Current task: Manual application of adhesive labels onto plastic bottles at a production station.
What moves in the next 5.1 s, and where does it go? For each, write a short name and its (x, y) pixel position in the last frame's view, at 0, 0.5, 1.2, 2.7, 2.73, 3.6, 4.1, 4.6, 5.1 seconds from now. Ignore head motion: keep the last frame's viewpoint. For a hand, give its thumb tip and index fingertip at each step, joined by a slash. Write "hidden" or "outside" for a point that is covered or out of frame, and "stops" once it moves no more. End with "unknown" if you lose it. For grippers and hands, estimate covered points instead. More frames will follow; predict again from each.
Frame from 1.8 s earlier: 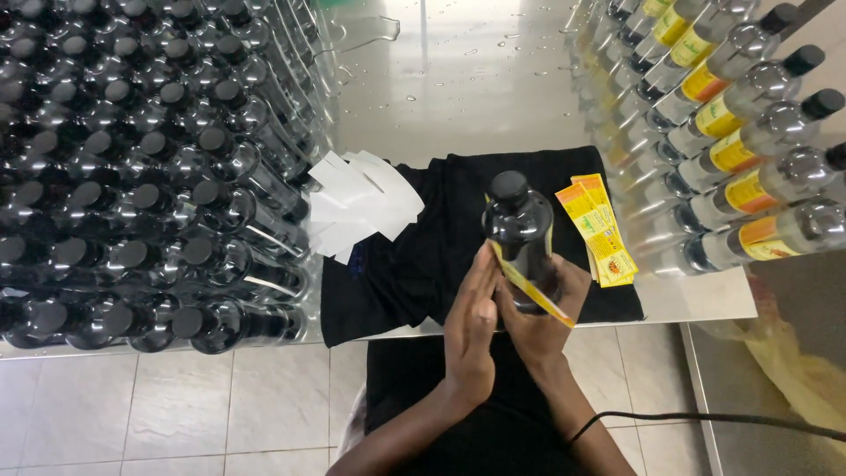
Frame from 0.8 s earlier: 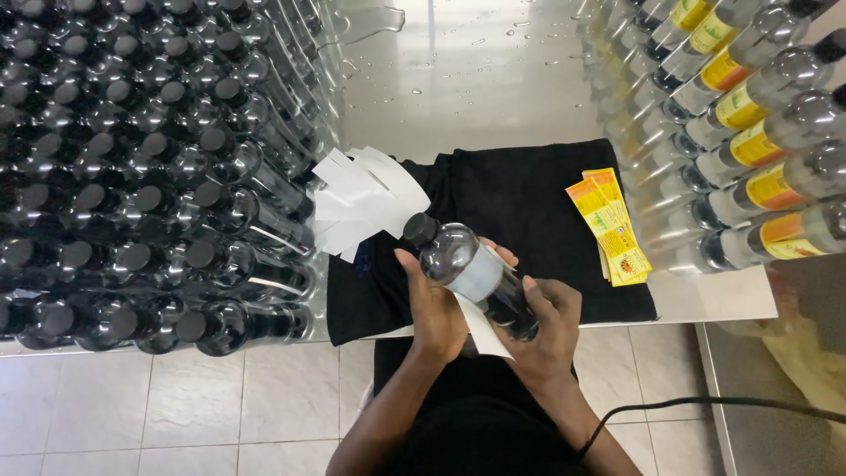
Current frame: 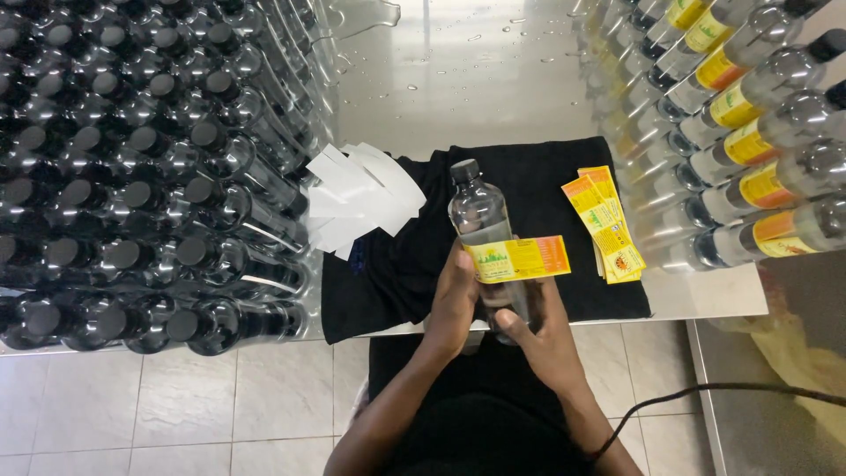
clear plastic bottle with black cap: (489, 254) (491, 268) (485, 261) (469, 269) (468, 269) (471, 266) (469, 266) (471, 269) (491, 266)
yellow adhesive label: (509, 260) (504, 265) (489, 268) (481, 276) (480, 277) (479, 276) (476, 276) (477, 281) (493, 277)
left hand: (466, 260)/(479, 225) (489, 262)/(461, 223) (492, 272)/(484, 226) (493, 285)/(476, 235) (493, 285)/(476, 234) (490, 281)/(479, 240) (475, 274)/(477, 235) (489, 276)/(485, 245) (522, 300)/(498, 237)
right hand: (483, 309)/(516, 264) (504, 312)/(512, 263) (503, 313)/(519, 272) (488, 322)/(499, 287) (487, 322)/(500, 287) (481, 328)/(505, 284) (480, 329)/(505, 283) (475, 336)/(510, 287) (493, 331)/(519, 284)

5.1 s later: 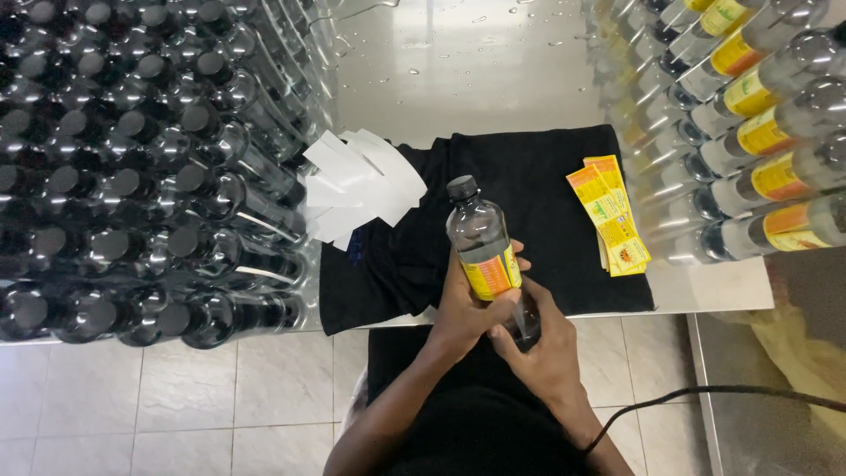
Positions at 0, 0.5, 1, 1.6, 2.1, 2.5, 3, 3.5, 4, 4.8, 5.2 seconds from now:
clear plastic bottle with black cap: (490, 264) (710, 352) (817, 281) (783, 282) stops
yellow adhesive label: (492, 272) (664, 346) (784, 284) stops
clear plastic bottle with black cap: (227, 317) (227, 317) (227, 317) (227, 317) (227, 317) (227, 317) (251, 334) (453, 260) (483, 232) (469, 224) (469, 224)
yellow adhesive label: (608, 218) (608, 218) (608, 218) (608, 218) (608, 218) (608, 218) (608, 218) (608, 218) (600, 216) (605, 217) (528, 252)
white label backing paper: hidden hidden hidden hidden hidden hidden hidden hidden hidden (603, 216) (523, 251)
left hand: (521, 297)/(497, 232) (635, 414)/(638, 294) (600, 375)/(602, 290) (506, 284)/(505, 248) (389, 44)/(359, 3) (403, 238)/(396, 215) (251, 341)/(217, 334) (436, 192)/(430, 175) (492, 150)/(472, 163) (515, 238)/(505, 206) (482, 226)/(485, 213)
right hand: (491, 327)/(518, 280) (619, 348)/(663, 319) (730, 274)/(816, 293) (683, 283)/(729, 281) (573, 251)/(576, 240) (568, 273)/(570, 266) (542, 282)/(543, 274) (592, 264)/(605, 247) (597, 256)/(611, 243) (623, 246)/(621, 246) (560, 264)/(566, 254)

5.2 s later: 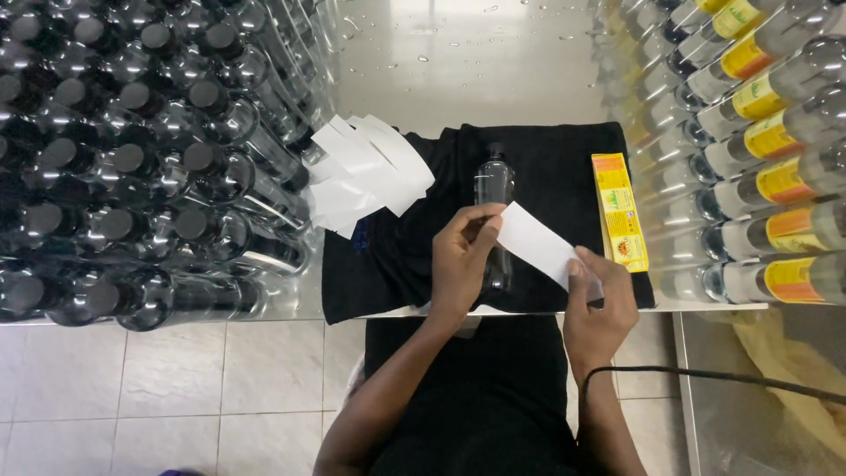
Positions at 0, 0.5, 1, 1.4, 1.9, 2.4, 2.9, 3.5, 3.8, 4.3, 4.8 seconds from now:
yellow adhesive label: (542, 247) (553, 266) (557, 279) (520, 288) (563, 286) (559, 305) (524, 295) (630, 239) (546, 210) (501, 236) (513, 240)
white label backing paper: (539, 246) (545, 267) (548, 279) (486, 229) (513, 323) (531, 287) (509, 294) (376, 162) (374, 169) stops
left hand: (498, 220)/(501, 206) (527, 257)/(521, 240) (532, 271)/(521, 258) (458, 217)/(444, 201) (530, 278)/(523, 255) (576, 366)/(546, 268) (498, 292)/(519, 260) (334, 129)/(347, 85) (480, 219)/(485, 196) (471, 229)/(465, 214) (481, 233)/(479, 227)
right hand: (573, 261)/(579, 251) (530, 273)/(545, 247) (575, 265)/(571, 266) (558, 307)/(549, 306) (582, 285)/(583, 284) (560, 317)/(563, 310) (525, 304)/(527, 298) (657, 268)/(662, 254) (568, 276)/(559, 263) (577, 268)/(580, 237) (552, 243)/(546, 240)

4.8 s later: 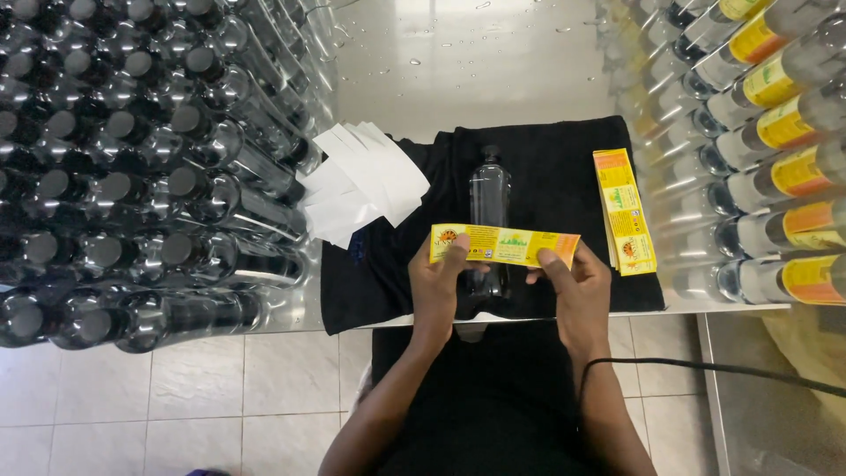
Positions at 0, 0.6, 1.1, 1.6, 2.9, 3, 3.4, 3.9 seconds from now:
clear plastic bottle with black cap: (489, 219) (489, 219) (489, 219) (489, 219) (493, 214) (500, 206) (489, 221) (567, 245)
yellow adhesive label: (504, 247) (499, 213) (499, 206) (500, 207) (499, 212) (503, 211) (492, 241) (566, 264)
left hand: (470, 241)/(470, 234) (469, 205)/(464, 203) (467, 198)/(465, 204) (468, 195)/(466, 205) (471, 197)/(468, 202) (475, 192)/(471, 195) (461, 216)/(462, 205) (469, 266)/(441, 222)
right hand: (545, 248)/(541, 245) (529, 205)/(532, 208) (529, 198)/(531, 202) (529, 200)/(532, 201) (529, 206)/(530, 210) (536, 207)/(536, 209) (490, 287)/(536, 226) (576, 320)/(524, 276)

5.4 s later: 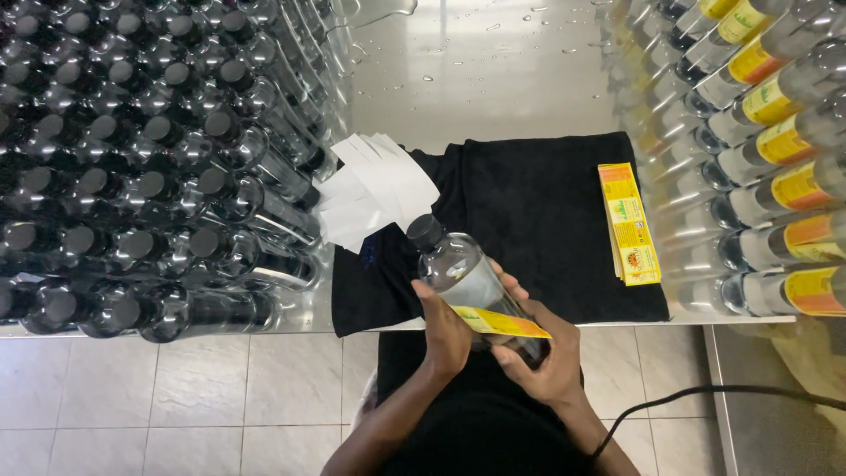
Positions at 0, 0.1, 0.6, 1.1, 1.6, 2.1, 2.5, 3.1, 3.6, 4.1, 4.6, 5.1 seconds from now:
clear plastic bottle with black cap: (478, 291) (480, 287) (477, 278) (482, 268) (487, 267) (479, 268) (475, 270) (477, 268) (473, 273) (478, 273) (465, 276) (473, 274)
yellow adhesive label: (489, 317) (496, 312) (497, 287) (502, 272) (503, 273) (492, 280) (486, 284) (488, 277) (480, 282) (486, 279) (474, 284) (480, 281)
left hand: (419, 290)/(497, 268) (435, 294)/(484, 267) (442, 271)/(482, 231) (479, 272)/(462, 226) (502, 279)/(479, 223) (484, 275)/(470, 224) (476, 266)/(471, 232) (499, 283)/(474, 233) (481, 266)/(480, 239) (508, 291)/(476, 238) (473, 270)/(472, 245) (503, 285)/(478, 241)
right hand: (496, 346)/(502, 314) (499, 344)/(506, 297) (507, 328)/(495, 303) (508, 317)/(494, 288) (503, 318)/(502, 287) (497, 325)/(509, 279) (485, 329)/(513, 287) (492, 326)/(514, 287) (482, 330)/(515, 286) (489, 329)/(519, 291) (479, 331)/(514, 286) (486, 327)/(523, 283)

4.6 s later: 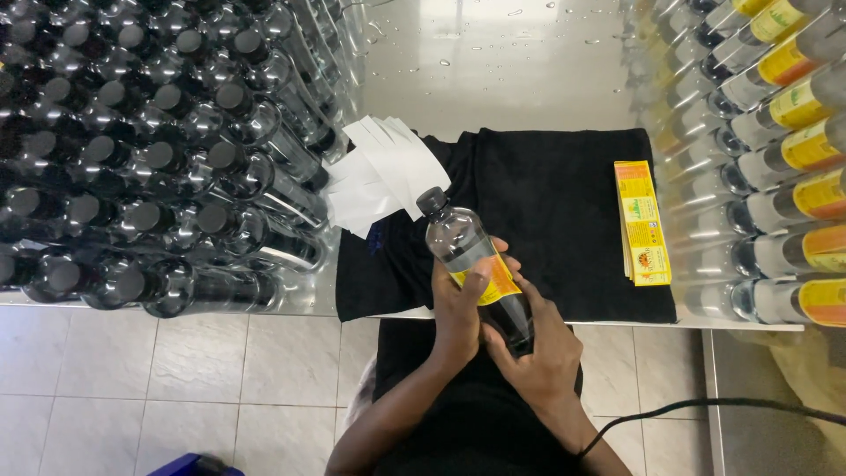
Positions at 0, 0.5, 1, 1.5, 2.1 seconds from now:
left hand: (487, 265)/(486, 239) (516, 282)/(492, 236) (492, 273)/(472, 237) (496, 273)/(478, 245) (521, 285)/(483, 236)

